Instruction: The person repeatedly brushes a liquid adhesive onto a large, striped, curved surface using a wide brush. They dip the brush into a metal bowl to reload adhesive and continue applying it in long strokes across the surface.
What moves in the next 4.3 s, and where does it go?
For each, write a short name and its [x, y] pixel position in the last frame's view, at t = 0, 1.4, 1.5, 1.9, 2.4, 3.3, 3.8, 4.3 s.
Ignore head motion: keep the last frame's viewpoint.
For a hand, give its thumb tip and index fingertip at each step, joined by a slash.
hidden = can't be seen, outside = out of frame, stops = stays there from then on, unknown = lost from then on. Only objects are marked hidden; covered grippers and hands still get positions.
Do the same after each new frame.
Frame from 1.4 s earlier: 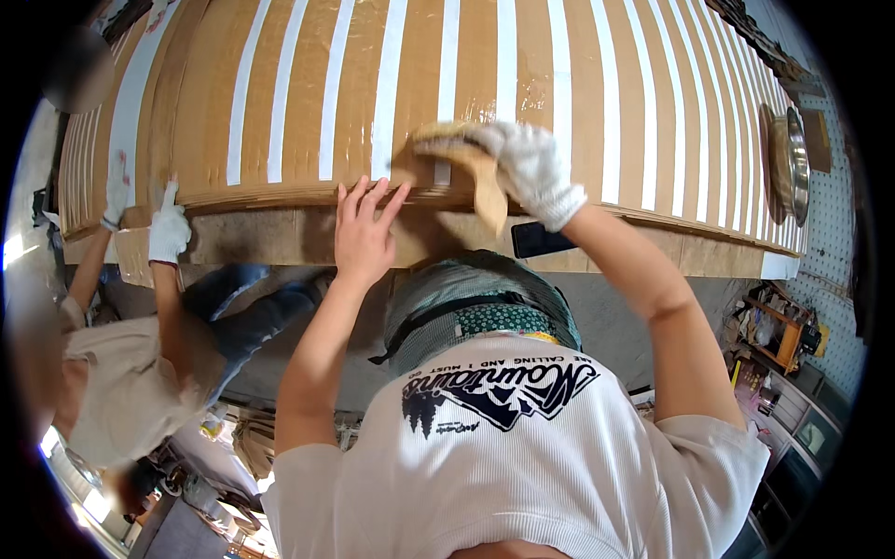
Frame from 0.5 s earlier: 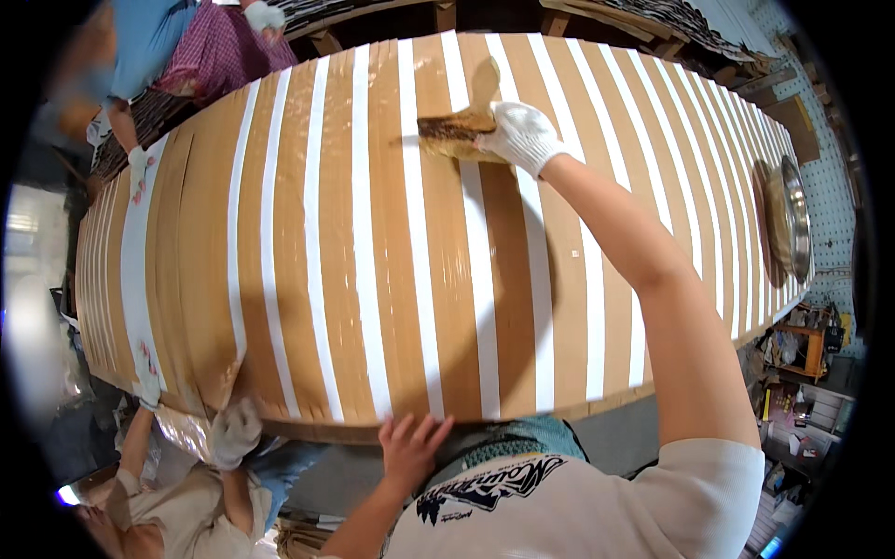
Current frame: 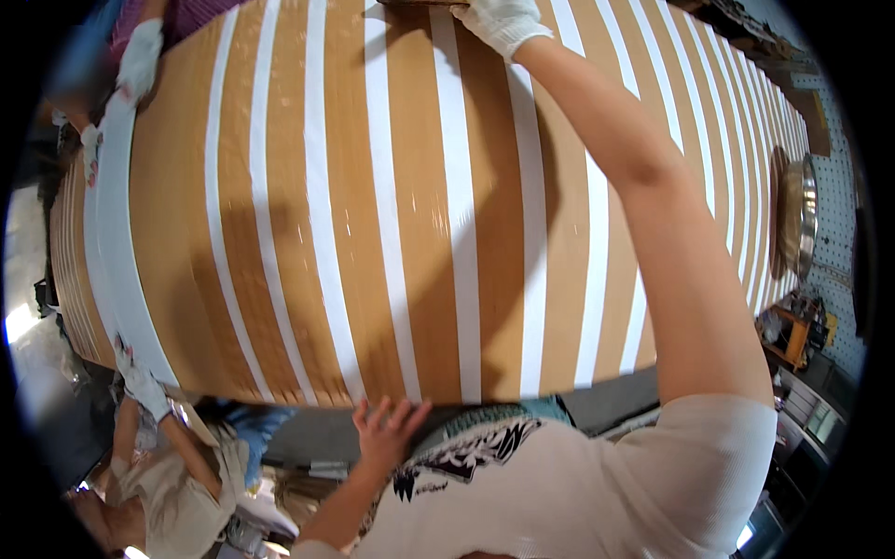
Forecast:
wide wooden-handled brush: [427, 3] [516, 329] [516, 299] [473, 9] outside outside outside outside
left hand: [407, 417]/[425, 406] [404, 418]/[427, 393] [403, 418]/[426, 394] [410, 419]/[428, 402] [411, 426]/[411, 408] [421, 410]/[421, 396] [407, 402]/[417, 403] [402, 401]/[405, 405]
right hand: [453, 2]/outside [536, 349]/[547, 316] [536, 321]/[554, 288] [493, 24]/outside outside outside outside outside

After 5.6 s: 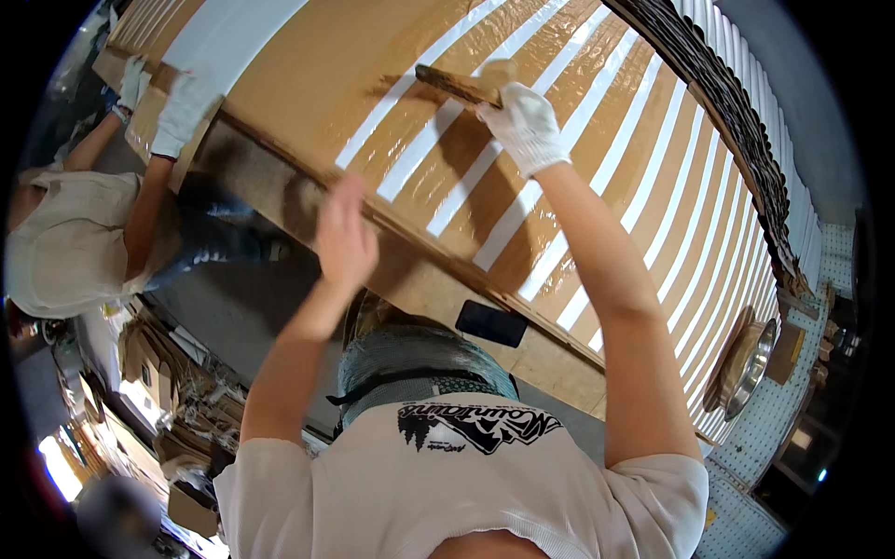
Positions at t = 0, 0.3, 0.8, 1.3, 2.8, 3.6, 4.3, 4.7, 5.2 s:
wide wooden-handled brush: [466, 88] [418, 210] [514, 242] [523, 162] [666, 59] [544, 201] [583, 292] [660, 339] [757, 378]
left hand: [365, 226]/[369, 188] [327, 198]/[327, 160] [347, 209]/[347, 168] [393, 263]/[429, 237] [377, 281]/[411, 258] [387, 258]/[428, 235] [409, 270]/[439, 237] [556, 348]/[585, 332] [554, 338]/[580, 319]
right hand: [481, 116]/[487, 98] [450, 212]/[451, 189] [527, 257]/[515, 232] [523, 190]/[547, 197] [658, 68]/[669, 79] [555, 230]/[554, 206] [596, 313]/[601, 289] [656, 355]/[663, 342] [752, 379]/[747, 380]

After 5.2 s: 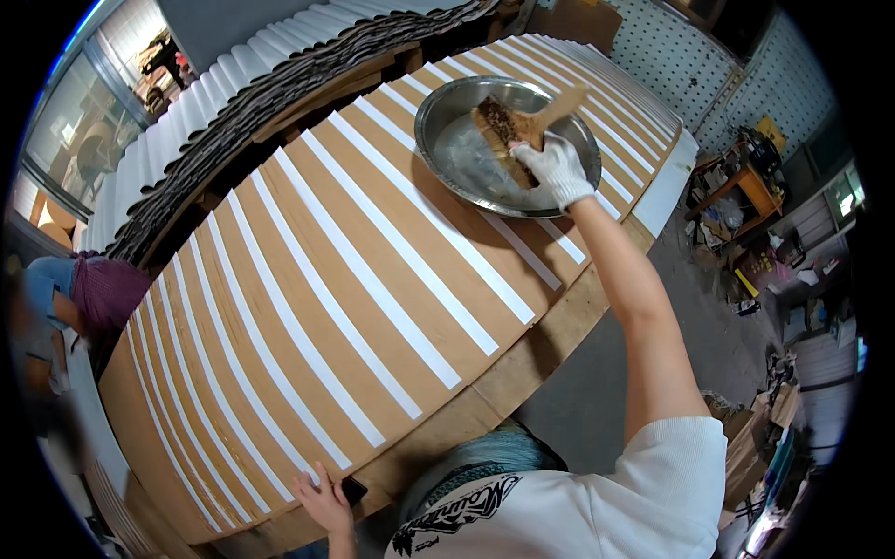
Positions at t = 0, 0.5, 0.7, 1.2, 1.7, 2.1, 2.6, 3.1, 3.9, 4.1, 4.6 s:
wide wooden-handled brush: [515, 134] [515, 138] [525, 140] [257, 395] [196, 329] [165, 268] [274, 491] [281, 475] [208, 308] [188, 254] [268, 414]
left hand: [337, 485]/[318, 465] [340, 485]/[323, 466] [344, 477]/[326, 459] [315, 518]/[300, 499] [317, 529]/[309, 510] [334, 542]/[319, 518] [310, 528]/[295, 505] [306, 528]/[290, 505] [333, 524]/[323, 501] [341, 530]/[331, 507] [325, 523]/[318, 500]
right hand: [507, 154]/[524, 153] [520, 141]/[520, 138] [530, 142]/[526, 142] [266, 400]/[269, 382] [202, 331]/[203, 313] [174, 274]/[175, 260] [278, 474]/[260, 467] [288, 471]/[275, 460] [219, 305]/[222, 291] [200, 253]/[202, 243] [285, 401]/[258, 392]

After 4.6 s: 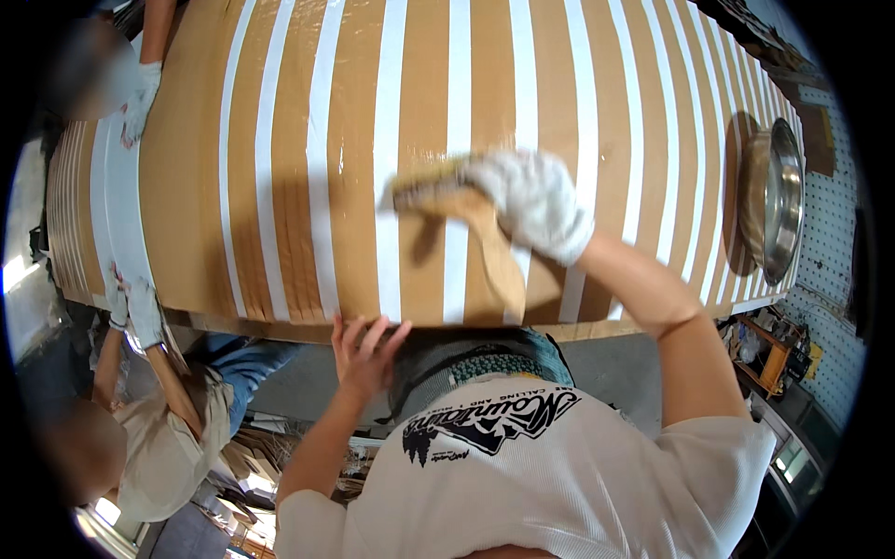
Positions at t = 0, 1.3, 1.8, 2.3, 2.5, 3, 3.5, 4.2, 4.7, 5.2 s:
wide wooden-handled brush: [454, 200] [350, 205] outside outside outside outside outside outside [317, 58] [569, 278]
left hand: [386, 354]/[407, 328] [364, 347]/[380, 317] [380, 365]/[387, 340] [373, 369]/[384, 346] [367, 367]/[380, 345] [359, 366]/[376, 340] [375, 367]/[386, 340] [390, 355]/[397, 329] [386, 347]/[390, 320] [368, 342]/[380, 310]
right hand: [493, 200]/[471, 166] [384, 211]/[399, 180] outside outside outside outside outside outside [339, 53]/[314, 45] [586, 273]/[566, 267]

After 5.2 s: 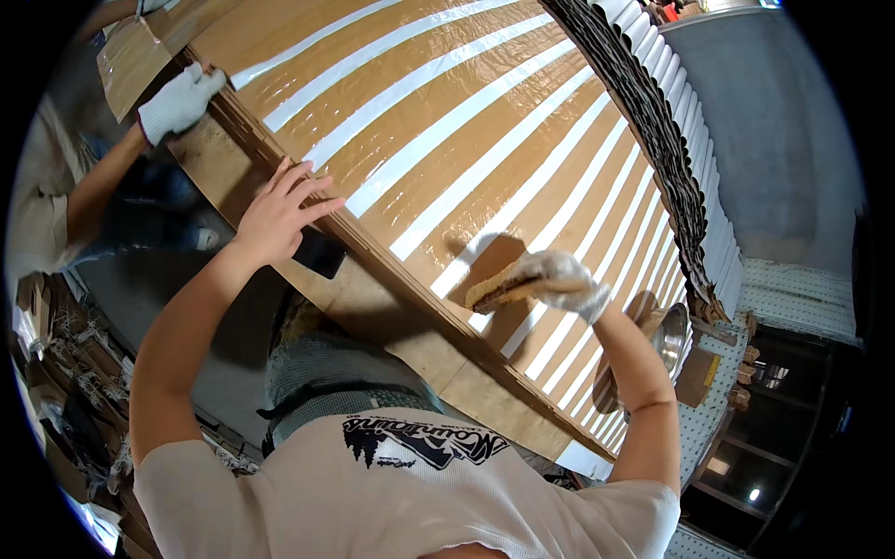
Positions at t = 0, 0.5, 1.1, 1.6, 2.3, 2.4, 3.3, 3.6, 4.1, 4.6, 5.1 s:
wide wooden-handled brush: [506, 285] [536, 246] [419, 128] [389, 109] [534, 308] [538, 301] [516, 231] [566, 143] [601, 99] [489, 276] [477, 281]
left hand: [293, 226]/[341, 203] [309, 240]/[347, 209] [306, 239]/[344, 211] [287, 192]/[305, 146] [267, 172]/[287, 132] [273, 175]/[291, 134] [379, 291]/[420, 279] [364, 302]/[403, 294] [336, 316]/[383, 302] [359, 292]/[411, 282] [358, 302]/[408, 291]
right hand: [522, 287]/[509, 274] [533, 233]/[523, 228] [441, 125]/[426, 120] [405, 99]/[387, 93] [540, 299]/[537, 290] [535, 287]/[530, 281] [525, 242]/[534, 228] [567, 149]/[588, 157] [605, 119]/[613, 111] [491, 287]/[491, 277] [485, 302]/[485, 286]

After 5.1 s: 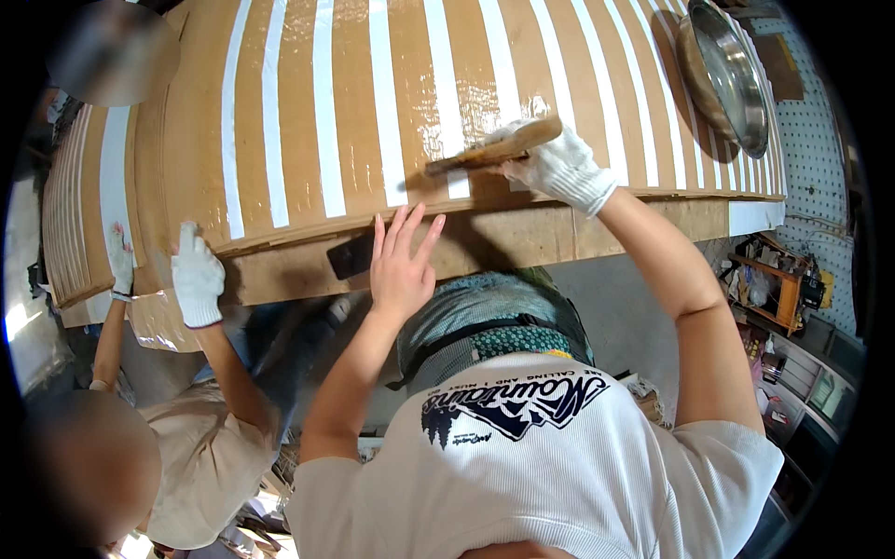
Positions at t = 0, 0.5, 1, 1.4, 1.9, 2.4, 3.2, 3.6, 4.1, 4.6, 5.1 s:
wide wooden-handled brush: [487, 152] [462, 36] outside outside outside outside [298, 10] outside [468, 28] [416, 98] [727, 226]
left hand: [419, 260]/[440, 217] [412, 249]/[433, 205] [413, 255]/[432, 228] [417, 261]/[430, 231] [446, 264]/[441, 226] [439, 240]/[444, 211] [423, 249]/[439, 215] [424, 238]/[439, 208] [413, 246]/[431, 203] [397, 242]/[404, 205] [497, 225]/[503, 195]
right hand: [510, 161]/[497, 149] [487, 55]/[503, 36] outside outside outside outside [313, 2]/outside outside [469, 39]/[492, 33] [438, 110]/[457, 91] [731, 249]/[730, 232]

